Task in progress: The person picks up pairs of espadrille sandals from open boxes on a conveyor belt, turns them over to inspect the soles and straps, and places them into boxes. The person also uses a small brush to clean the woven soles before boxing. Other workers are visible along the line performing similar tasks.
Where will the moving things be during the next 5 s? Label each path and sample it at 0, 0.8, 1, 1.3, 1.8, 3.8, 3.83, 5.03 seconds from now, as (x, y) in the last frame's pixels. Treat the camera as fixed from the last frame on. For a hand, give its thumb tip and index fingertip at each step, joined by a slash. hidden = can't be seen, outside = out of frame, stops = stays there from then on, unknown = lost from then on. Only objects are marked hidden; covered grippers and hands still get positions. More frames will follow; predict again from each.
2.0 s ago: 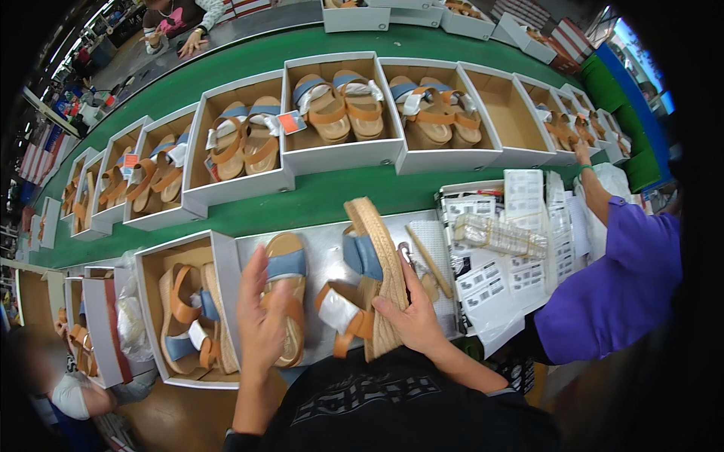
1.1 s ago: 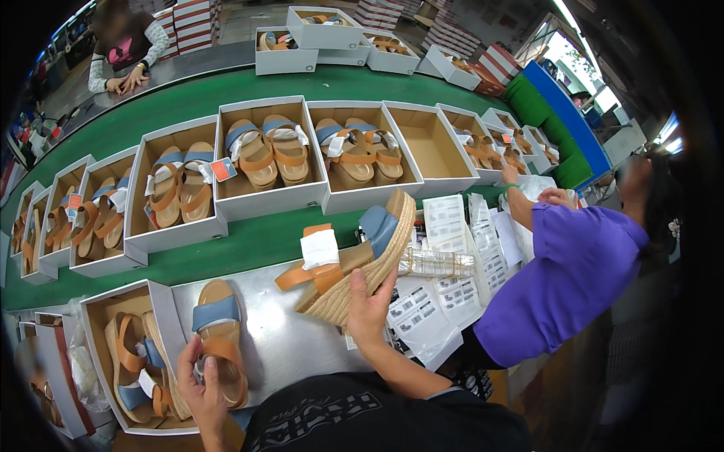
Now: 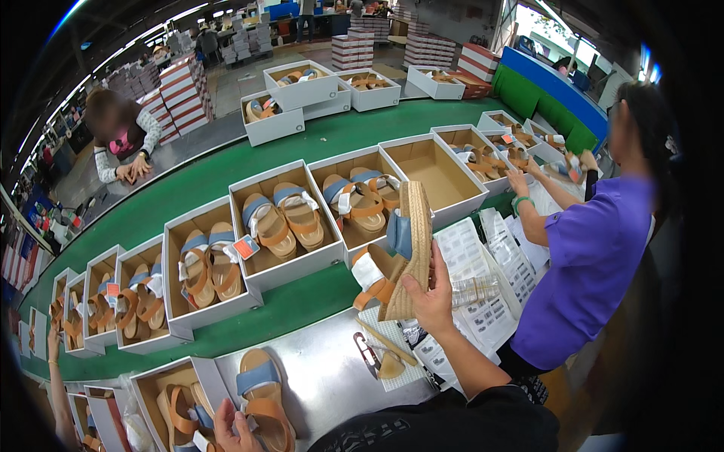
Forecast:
blue and tan wedge sandal: (398, 254) (434, 178) (440, 167) (440, 167) (440, 167) (321, 390) (320, 391) (308, 396)
white shoebox: (362, 201) (362, 201) (362, 201) (366, 204) (350, 201) (225, 321) stops
left hand: (239, 413)/(229, 402) (252, 318)/(242, 296) (254, 306)/(247, 289) (255, 294)/(246, 279) (233, 295)/(230, 290) (310, 386)/(328, 367) stops
right hand: (403, 277)/(430, 244) (439, 161)/(446, 159) (405, 190)/(412, 188) (404, 194)/(404, 193) (396, 196)/(399, 195) (321, 410)/(302, 376) (320, 411)/(302, 379) (331, 437)/(300, 414)

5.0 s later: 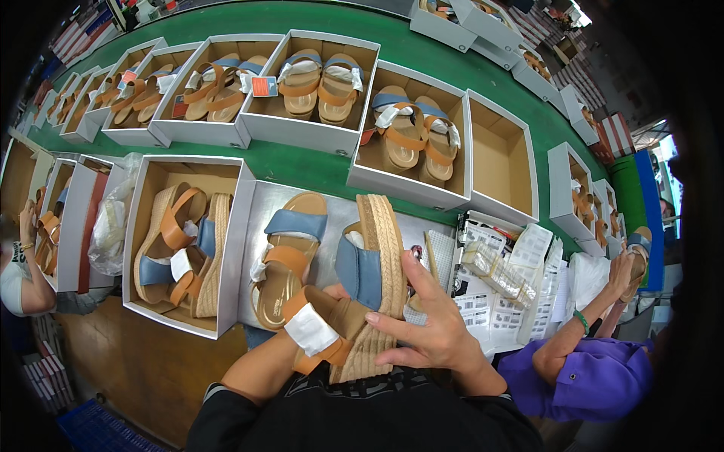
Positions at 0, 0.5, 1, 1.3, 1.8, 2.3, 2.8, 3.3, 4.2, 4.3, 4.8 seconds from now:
blue and tan wedge sandal: (360, 292) (362, 295) (379, 292) (387, 287) (583, 223) (545, 181) (567, 191) (590, 182) (590, 182) (590, 182) (568, 179)
blue and tan wedge sandal: (288, 258) (288, 258) (288, 258) (288, 258) (288, 258) (288, 258) (288, 258) (288, 258) (307, 259) (305, 258) (299, 256)
white shoebox: (501, 158) (501, 158) (501, 158) (501, 158) (501, 158) (501, 158) (501, 158) (503, 172) (487, 128) (487, 133) (495, 153)
left hand: (362, 281)/(390, 272) (360, 281)/(392, 265) (351, 271)/(394, 267) (354, 267)/(387, 258) (385, 233)/(405, 226) (258, 310)/(218, 287) (269, 317)/(229, 279) (268, 309)/(239, 278) (270, 284)/(239, 250) (269, 281)/(237, 246) (269, 276)/(239, 239)
right hand: (375, 359)/(371, 316) (369, 334)/(375, 296) (393, 295)/(413, 255) (395, 321)/(409, 269) (471, 265)/(462, 232) (509, 200)/(516, 189) (512, 198)/(515, 194) (519, 206)/(538, 207) (488, 160)/(484, 153) (484, 166)/(483, 159) (493, 169)/(503, 164)

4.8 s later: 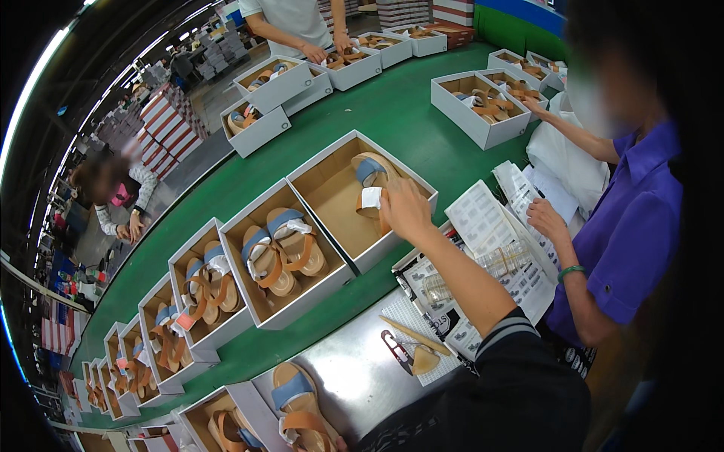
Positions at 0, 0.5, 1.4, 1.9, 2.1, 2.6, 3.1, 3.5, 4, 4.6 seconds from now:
blue and tan wedge sandal: (377, 190) (343, 205) (259, 184) hidden hidden (243, 192) (366, 194) (380, 190) stops
left hand: (308, 430)/(268, 423) (308, 430)/(268, 424) (316, 427)/(276, 422) (319, 427)/(279, 422) (319, 428)/(279, 423) (321, 432)/(281, 427) (336, 441)/(292, 446) (356, 438)/(308, 437) (354, 438)/(295, 443) (346, 423)/(300, 412)
right hand: (380, 202)/(385, 184) (359, 225)/(356, 205) (346, 172)/(339, 137) (330, 202)/(303, 150) (327, 210)/(297, 153) (342, 158)/(341, 117) (395, 168)/(401, 157) (391, 168)/(397, 151) (392, 163)/(397, 151) (332, 411)/(325, 405)

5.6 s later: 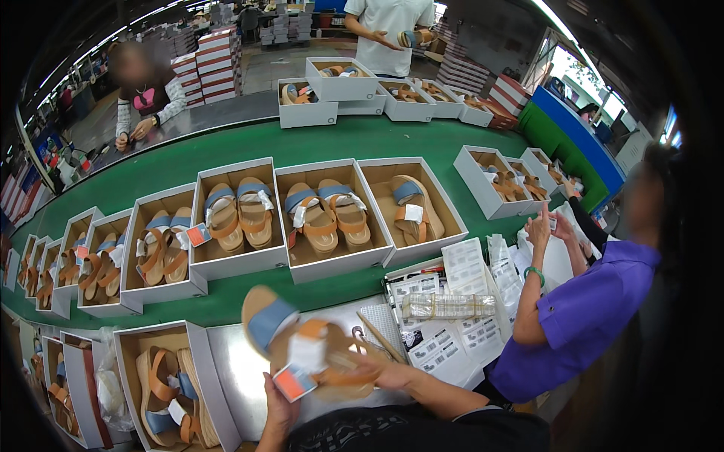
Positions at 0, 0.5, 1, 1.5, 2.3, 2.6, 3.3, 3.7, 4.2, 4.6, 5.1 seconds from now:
blue and tan wedge sandal: (311, 348) (329, 342) (421, 183) (397, 203) (123, 421) stops
white shoebox: (412, 208) (412, 208) (412, 208) (412, 208) (418, 195) (424, 189) (383, 133) (127, 319) (129, 398) stops
blue and tan wedge sandal: (311, 218) (311, 218) (311, 218) (311, 218) (311, 218) (311, 218) (311, 218) (311, 218) (311, 218) (311, 218) (320, 187)
blue and tan wedge sandal: (346, 214) (346, 214) (346, 214) (346, 214) (346, 214) (346, 214) (346, 214) (346, 214) (346, 214) (351, 206) (366, 180)
left hand: (268, 371)/(285, 354) (320, 383)/(306, 340) (308, 391)/(294, 371) (305, 393)/(290, 375) (308, 382)/(297, 365) (307, 382)/(296, 366) (304, 389)/(293, 376) (307, 386)/(294, 370) (306, 396)/(296, 380) (302, 392)/(290, 378) (295, 386)/(285, 370)
right hand: (348, 376)/(327, 362) (346, 320)/(340, 302) (461, 185)/(464, 178) (405, 229)/(412, 216) (454, 212)/(453, 215) (467, 198)/(465, 199) (450, 171)/(454, 152) (237, 291)/(225, 248) (182, 406)/(175, 372) (340, 205)/(352, 204) (347, 195)/(361, 207)

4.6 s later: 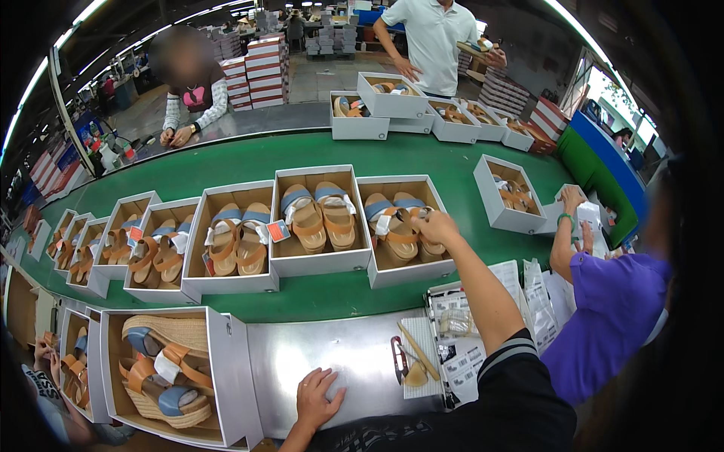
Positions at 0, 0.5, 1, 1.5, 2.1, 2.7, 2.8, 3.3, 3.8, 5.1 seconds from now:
blue and tan wedge sandal: (390, 228) (404, 203) (311, 359) (305, 365) (312, 366) (310, 374) (302, 366) (309, 356) (312, 354) (310, 305)
blue and tan wedge sandal: (421, 224) (446, 204) (350, 351) (346, 357) (390, 350) (393, 360) (385, 351) (378, 341) (395, 337) (417, 316)
left hand: (344, 390)/(336, 376) (342, 384)/(336, 368) (334, 416)/(312, 382) (310, 384)/(305, 376) (304, 382)/(334, 375) (290, 396)/(321, 379) (296, 400)/(298, 374) (308, 398)/(293, 372) (297, 410)/(272, 364) (291, 338)/(275, 313)
right hand: (412, 221)/(421, 222) (429, 215)/(438, 228) (334, 374)/(343, 378) (352, 384)/(365, 360) (398, 367)/(373, 358) (399, 390)/(371, 368) (398, 395)/(378, 363) (402, 376)/(409, 339) (426, 371)/(412, 336) (451, 323)/(431, 306)

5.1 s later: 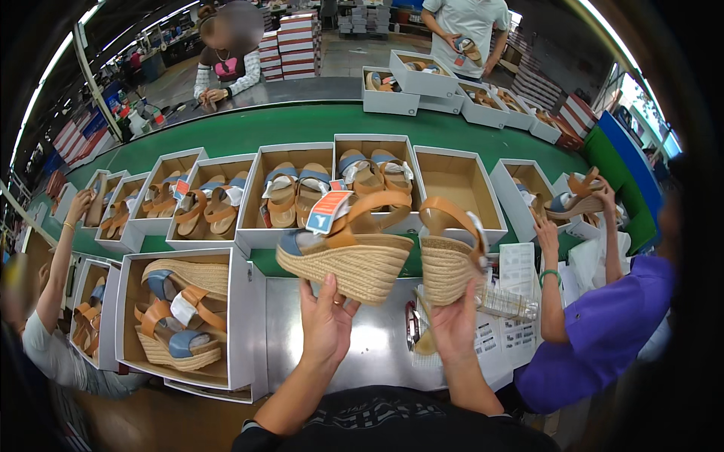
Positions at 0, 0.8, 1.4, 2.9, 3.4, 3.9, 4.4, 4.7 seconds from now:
blue and tan wedge sandal: (345, 251) (339, 278) (335, 315) (308, 278) (313, 324) (328, 337) (305, 343) (307, 338)
blue and tan wedge sandal: (450, 254) (392, 266) (405, 284) (338, 301) stops
small tan cleaning block: (425, 344) (425, 344) hidden (427, 336) (353, 317) (332, 285) (339, 336) (334, 329)
left hand: (328, 274)/(311, 255) (319, 311)/(339, 291) (335, 331)/(319, 296) (320, 301)/(283, 277) (331, 336)/(295, 296) (339, 355)/(316, 316) (309, 347)/(281, 306) (317, 350)/(286, 305)
right hand: (475, 281)/(457, 264) (412, 302)/(386, 292) (411, 311)/(414, 277) (419, 335)/(428, 319) (345, 322)/(355, 296) (328, 293)/(331, 275) (328, 342)/(335, 321) (320, 333)/(329, 311)

